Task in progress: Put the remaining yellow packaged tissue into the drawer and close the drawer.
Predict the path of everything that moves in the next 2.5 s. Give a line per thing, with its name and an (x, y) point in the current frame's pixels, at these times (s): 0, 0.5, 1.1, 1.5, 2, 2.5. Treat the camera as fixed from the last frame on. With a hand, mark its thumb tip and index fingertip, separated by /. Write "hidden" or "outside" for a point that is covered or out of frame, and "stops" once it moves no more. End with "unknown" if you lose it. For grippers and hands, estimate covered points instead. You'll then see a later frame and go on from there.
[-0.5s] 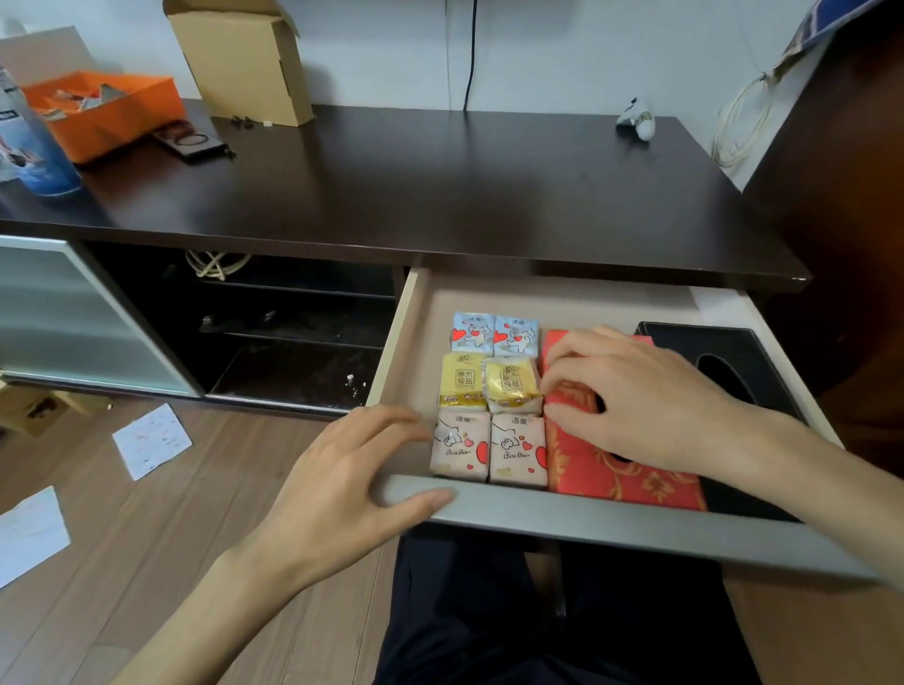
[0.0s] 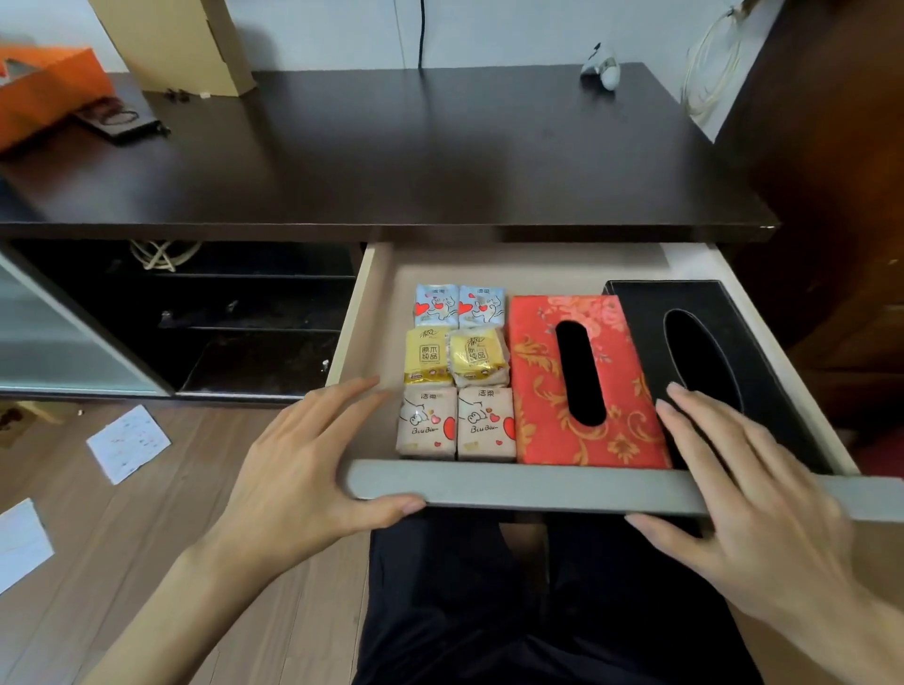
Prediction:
dark wooden drawer with silver handle: (586, 403) (580, 324) (561, 298) (556, 296) (544, 281) (532, 299)
left hand: (421, 499)/(386, 391) (431, 361)/(402, 311) (401, 359)/(363, 306) (402, 350)/(344, 309) (410, 303)/(357, 265) (423, 301)/(393, 254)
right hand: (631, 503)/(672, 401) (599, 369)/(638, 310) (644, 373)/(688, 317) (674, 326)/(782, 315) (655, 275)/(745, 271) (614, 287)/(667, 256)

